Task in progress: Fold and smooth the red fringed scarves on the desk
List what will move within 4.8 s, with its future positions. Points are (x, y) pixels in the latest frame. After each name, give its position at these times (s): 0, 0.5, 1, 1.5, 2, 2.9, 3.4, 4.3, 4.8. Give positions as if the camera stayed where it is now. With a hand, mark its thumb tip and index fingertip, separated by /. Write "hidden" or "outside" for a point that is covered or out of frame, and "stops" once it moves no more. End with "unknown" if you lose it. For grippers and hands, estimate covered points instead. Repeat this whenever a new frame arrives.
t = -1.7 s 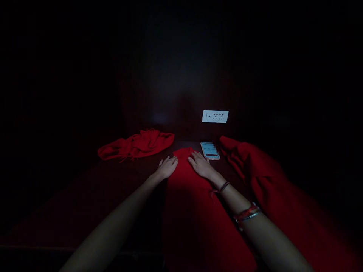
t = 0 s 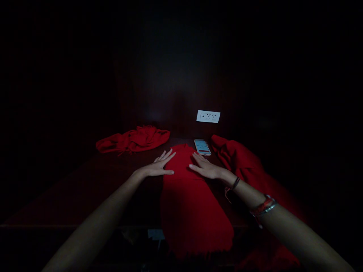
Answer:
red fringed scarf: (190, 192) (189, 193) (186, 188) (186, 180) (187, 179) (187, 180) (187, 182) (188, 193) (190, 193)
left hand: (174, 172)/(175, 153) (173, 174)/(172, 156) (168, 155)/(167, 149) (172, 150)/(175, 149) (178, 144)/(174, 142) (178, 147)/(177, 147) (173, 144)/(175, 143) (175, 162)/(178, 154) (173, 172)/(175, 154)
right hand: (188, 165)/(192, 154) (183, 168)/(187, 158) (189, 151)/(187, 150) (185, 147)/(185, 147) (185, 143)/(185, 143) (187, 143)/(186, 143) (187, 140)/(186, 140) (188, 164)/(189, 156) (185, 173)/(183, 161)

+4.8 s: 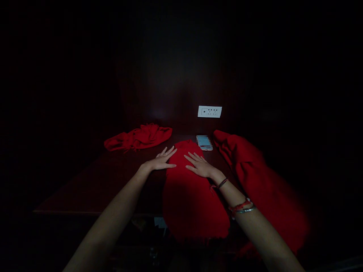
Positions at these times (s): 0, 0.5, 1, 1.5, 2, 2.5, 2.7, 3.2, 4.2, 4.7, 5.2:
red fringed scarf: (191, 186) (190, 186) (190, 185) (190, 186) (190, 186) (190, 186) (189, 187) (190, 185) (186, 182) (185, 176) (184, 177)
left hand: (175, 167)/(176, 149) (178, 177)/(179, 153) (178, 159)/(177, 146) (174, 168)/(172, 151) (168, 152)/(164, 145) (168, 151)/(167, 148) (174, 152)/(171, 154) (173, 151)/(172, 153) (168, 145)/(171, 145) (176, 143)/(171, 146) (174, 142)/(170, 146)
right hand: (186, 167)/(184, 156) (188, 176)/(191, 157) (187, 163)/(191, 147) (193, 167)/(198, 155) (199, 153)/(201, 146) (199, 154)/(202, 148) (197, 154)/(198, 150) (195, 150)/(199, 145) (190, 143)/(186, 144) (183, 143)/(182, 144) (178, 146)/(180, 146)

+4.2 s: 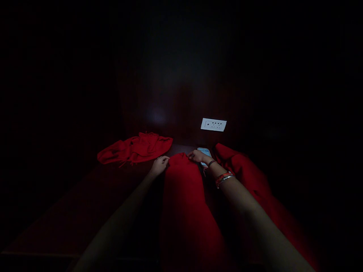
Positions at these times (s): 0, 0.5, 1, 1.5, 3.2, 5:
red fringed scarf: (185, 204) (184, 197) (184, 198) (184, 199) (187, 214) (249, 200)
left hand: (168, 160)/(170, 160) (176, 158)/(171, 160) (175, 158)/(170, 160) (174, 160)/(172, 160) (179, 171)/(173, 175) (230, 157)/(231, 156)
right hand: (191, 159)/(187, 159) (184, 158)/(182, 158) (178, 161)/(180, 162) (182, 162)/(181, 161) (192, 173)/(193, 172) (253, 159)/(252, 153)

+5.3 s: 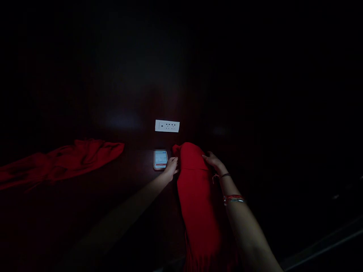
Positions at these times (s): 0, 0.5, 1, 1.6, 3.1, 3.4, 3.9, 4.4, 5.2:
red fringed scarf: (197, 193) (201, 207) (206, 210) (206, 213) (199, 196) (199, 203) (203, 203) (204, 202) (201, 209)
left hand: (178, 158)/(179, 159) (188, 184)/(191, 183) (204, 217)/(208, 222) (206, 225)/(202, 246) (189, 153)/(189, 146) unknown
right hand: (203, 155)/(207, 152) (217, 183)/(219, 173) (224, 199)/(221, 192) (231, 204)/(225, 200) (192, 164)/(199, 157) (189, 173)/(197, 162) (205, 204)/(198, 186) (186, 234)/(196, 211) (200, 191)/(209, 179)

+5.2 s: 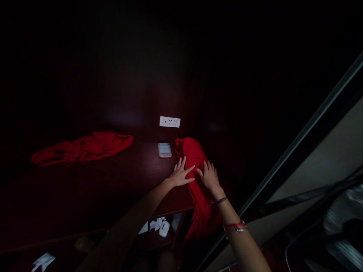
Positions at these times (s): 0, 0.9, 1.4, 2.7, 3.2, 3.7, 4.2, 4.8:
red fringed scarf: (86, 148) (86, 148) (86, 148) (126, 152) (137, 158) (136, 161) (136, 166) (136, 167)
left hand: (193, 180)/(194, 165) (128, 167)/(126, 156) (97, 156)/(84, 152) (110, 161)/(113, 155) (133, 165)/(135, 167) (135, 170)/(139, 166) (136, 165)/(139, 163) (133, 166)/(134, 160)
right hand: (198, 170)/(205, 162) (154, 159)/(159, 153) (120, 158)/(123, 151) (177, 141)/(178, 143) (149, 163)/(147, 152) (148, 164)/(145, 163) (146, 166)/(142, 162) (147, 162)/(147, 158)

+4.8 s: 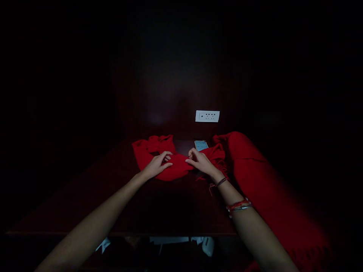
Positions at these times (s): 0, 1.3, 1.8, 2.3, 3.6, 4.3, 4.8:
red fringed scarf: (176, 165) (179, 168) (180, 166) (188, 160) (177, 165) (183, 160) (178, 170)
left hand: (172, 163)/(173, 156) (174, 164)/(175, 162) (169, 157)/(168, 159) (167, 162)/(166, 165) (160, 162)/(160, 164) (140, 154)/(143, 148) (161, 160)/(161, 157)
right hand: (187, 160)/(186, 156) (185, 164)/(191, 165) (191, 156)/(191, 157) unknown

